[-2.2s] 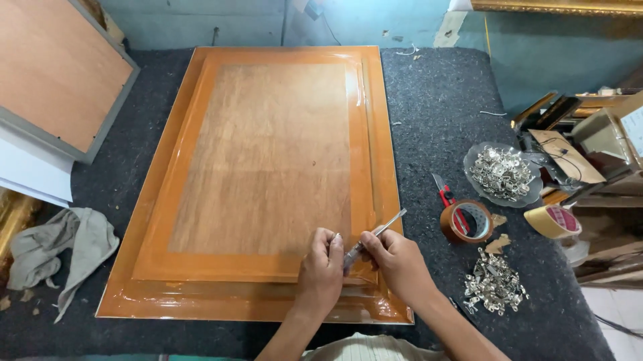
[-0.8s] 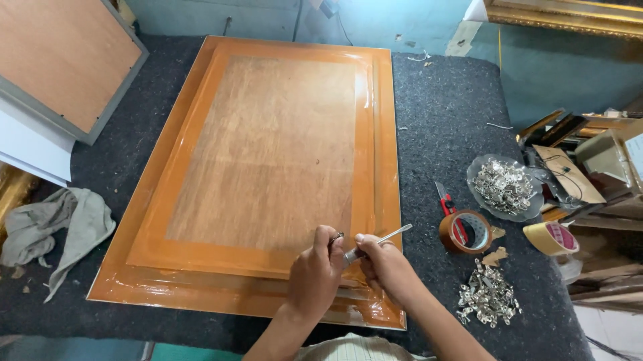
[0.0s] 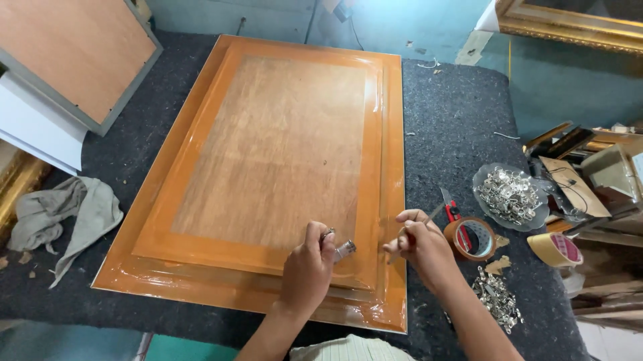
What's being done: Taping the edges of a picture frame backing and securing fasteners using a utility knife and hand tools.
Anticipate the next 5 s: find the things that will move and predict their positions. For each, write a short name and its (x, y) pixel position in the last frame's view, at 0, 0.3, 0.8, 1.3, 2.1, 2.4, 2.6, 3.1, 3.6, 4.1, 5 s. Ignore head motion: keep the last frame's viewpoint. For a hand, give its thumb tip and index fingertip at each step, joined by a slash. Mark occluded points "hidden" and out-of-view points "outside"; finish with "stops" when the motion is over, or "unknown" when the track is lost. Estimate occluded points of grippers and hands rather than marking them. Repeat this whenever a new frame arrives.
screwdriver with red and clear handle: (426, 220) (382, 237) (364, 237) (345, 237) (327, 285) (314, 326) (316, 340) (323, 353) (318, 352) outside (290, 331)
small metal hanger with screw: (329, 233) (323, 230) (333, 232) (313, 235) (283, 300) (291, 303) (293, 299) (295, 302) (292, 304) (291, 306) (289, 317)
left hand: (332, 237)/(328, 241) (325, 234)/(323, 240) (337, 237)/(332, 244) (314, 239)/(315, 249) (287, 306)/(284, 299) (289, 306)/(290, 303) (290, 308)/(293, 303) (294, 303)/(295, 301) (293, 308)/(294, 307) (290, 308)/(290, 307) (284, 317)/(292, 307)
right hand: (408, 224)/(398, 220) (388, 239)/(378, 241) (370, 250)/(344, 231) (336, 272)/(331, 263) (325, 308)/(330, 277) (318, 354)/(314, 315) outside/(315, 331) outside/(321, 344) outside/(317, 342) outside/(301, 350) (301, 338)/(298, 329)

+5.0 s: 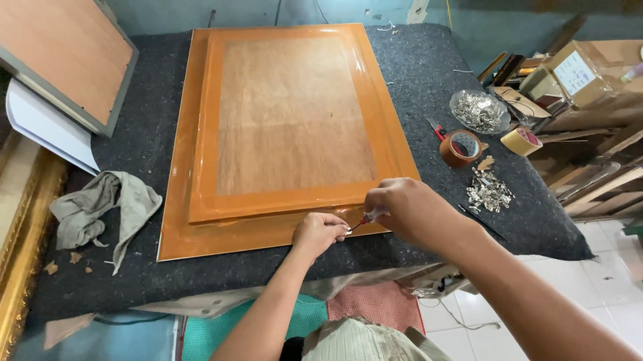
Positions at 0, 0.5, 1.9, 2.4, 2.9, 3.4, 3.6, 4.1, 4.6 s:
left hand: (344, 231)/(347, 225) (344, 231)/(347, 226) (343, 247)/(338, 228) stops
right hand: (376, 220)/(371, 215) (362, 213)/(360, 209) (389, 226)/(374, 218) (359, 212)/(393, 215) (362, 204)/(378, 209) (372, 217)/(366, 217) (363, 200)/(382, 206) (369, 214)/(360, 211) (374, 211)/(363, 214)

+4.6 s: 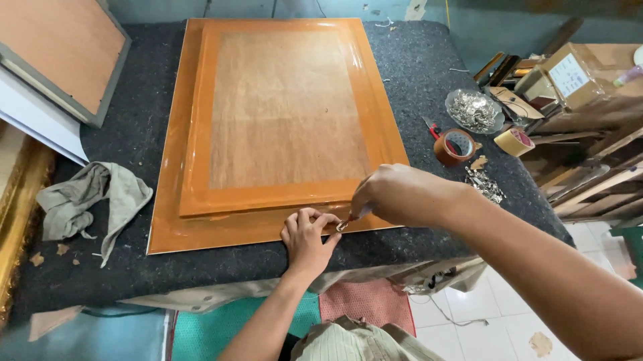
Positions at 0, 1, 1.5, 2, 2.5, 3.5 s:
right hand: (366, 205)/(355, 208) (352, 190)/(370, 194) (355, 212)/(359, 216) (368, 207)/(354, 215) (359, 213)/(364, 194) (365, 210)/(361, 213)

